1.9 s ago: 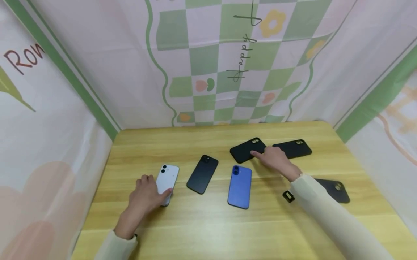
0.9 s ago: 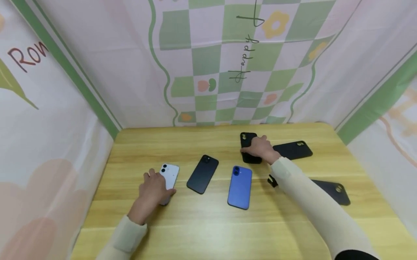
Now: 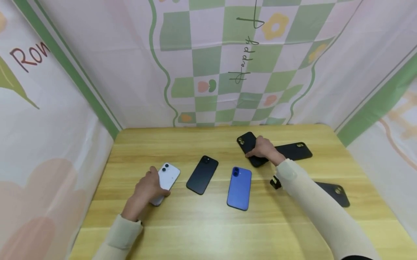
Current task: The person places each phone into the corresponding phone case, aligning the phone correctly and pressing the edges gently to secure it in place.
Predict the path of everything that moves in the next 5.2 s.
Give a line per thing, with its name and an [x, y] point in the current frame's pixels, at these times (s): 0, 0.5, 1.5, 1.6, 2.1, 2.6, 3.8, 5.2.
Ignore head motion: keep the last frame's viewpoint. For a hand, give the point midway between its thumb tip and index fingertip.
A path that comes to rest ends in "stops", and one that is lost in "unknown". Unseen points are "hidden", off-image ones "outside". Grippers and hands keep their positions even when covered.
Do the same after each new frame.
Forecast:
white smartphone: [165, 183] [163, 184] [174, 169] [177, 168] [191, 169] [200, 172] [210, 178] [212, 176]
black phone case with vertical lens holes: [252, 149] [253, 148] [249, 142] [247, 142] [232, 143] [222, 152] [208, 166] [212, 173]
left hand: [170, 183] [171, 182] [183, 160] [186, 159] [198, 158] [207, 160] [211, 155] [217, 163]
right hand: [259, 152] [264, 145] [264, 140] [260, 141] [240, 140] [230, 147] [216, 160] [219, 149]

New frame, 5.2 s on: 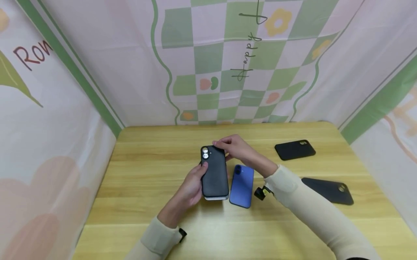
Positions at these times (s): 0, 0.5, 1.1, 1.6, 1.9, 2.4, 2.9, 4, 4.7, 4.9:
black phone case with vertical lens holes: [214, 171] [218, 177] [219, 180] [216, 178] [215, 176] [215, 177] [216, 177] [218, 175] [215, 170] [214, 168]
left hand: [219, 161] [223, 165] [226, 166] [224, 167] [222, 165] [222, 166] [223, 165] [220, 169] [217, 167] [216, 165]
right hand: [221, 147] [220, 152] [221, 153] [225, 154] [228, 155] [229, 156] [229, 155] [232, 155] [228, 150] [228, 152]

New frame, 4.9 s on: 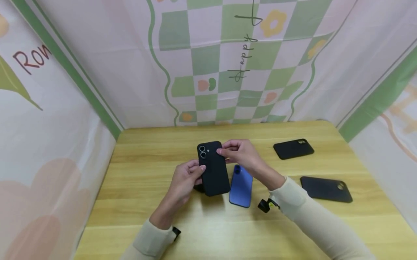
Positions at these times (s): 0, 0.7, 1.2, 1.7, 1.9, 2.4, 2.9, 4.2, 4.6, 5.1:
white smartphone: [213, 169] [205, 157] [206, 158] [209, 170] [211, 176] [209, 172] [206, 166] [210, 169] [215, 182] [213, 180]
black phone case with vertical lens holes: [213, 168] [205, 157] [206, 158] [209, 170] [211, 176] [209, 172] [206, 166] [210, 169] [215, 182] [213, 180]
left hand: [215, 165] [207, 156] [207, 157] [207, 161] [210, 165] [206, 162] [202, 157] [206, 161] [215, 172] [214, 170]
right hand: [227, 152] [224, 164] [226, 165] [230, 173] [232, 178] [229, 167] [232, 159] [236, 161] [235, 166] [233, 165]

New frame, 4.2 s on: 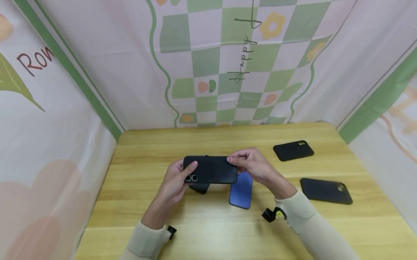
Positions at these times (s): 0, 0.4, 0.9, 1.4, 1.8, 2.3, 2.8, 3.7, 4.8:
white smartphone: [210, 170] [214, 183] [213, 181] [210, 175] [209, 174] [208, 173] [208, 172] [205, 164] [195, 166]
black phone case with vertical lens holes: [210, 170] [214, 183] [213, 181] [210, 175] [209, 174] [208, 173] [208, 172] [205, 164] [195, 166]
left hand: [206, 162] [215, 173] [214, 171] [210, 167] [208, 166] [207, 165] [207, 165] [203, 156] [198, 164]
right hand: [236, 162] [235, 167] [233, 167] [234, 166] [235, 166] [235, 168] [234, 167] [235, 164] [216, 163]

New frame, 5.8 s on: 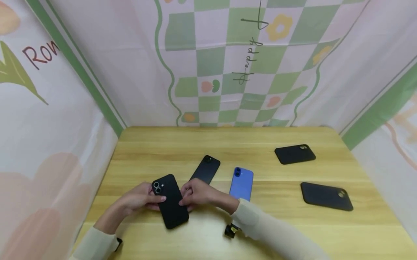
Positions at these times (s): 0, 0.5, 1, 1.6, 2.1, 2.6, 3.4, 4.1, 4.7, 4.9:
black phone case with diagonal lens holes: [326, 196] [326, 196] [326, 196] [326, 196] [326, 196] [326, 196] [324, 196] [317, 191] stops
left hand: [176, 198] [175, 202] [169, 205] [167, 207] [166, 186] [176, 170] [205, 172] [214, 178] [215, 181] [215, 183]
right hand: [189, 203] [188, 208] [187, 208] [186, 207] [215, 191] [267, 183] [314, 192] [310, 194] [317, 183] [335, 189]

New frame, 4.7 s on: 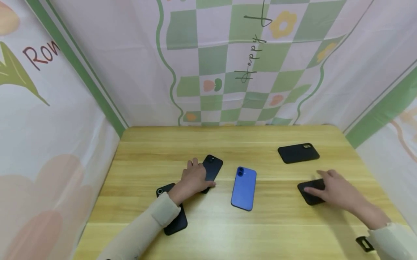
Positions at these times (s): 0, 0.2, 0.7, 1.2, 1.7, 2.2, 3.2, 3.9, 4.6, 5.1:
black smartphone: [208, 173] [209, 172] [210, 172] [211, 173] [211, 173] [210, 173] [210, 174] [209, 165] [211, 164] [215, 167]
black phone case with diagonal lens holes: [319, 191] [319, 191] [319, 190] [315, 189] [313, 187] [318, 188] [318, 183] [315, 178] [292, 158] [267, 156]
left hand: [218, 181] [218, 183] [218, 180] [217, 178] [217, 175] [217, 175] [217, 171] [216, 160] [220, 156] [222, 158]
right hand: [321, 182] [340, 189] [335, 192] [326, 191] [321, 186] [323, 189] [325, 184] [321, 179] [296, 159] [272, 155]

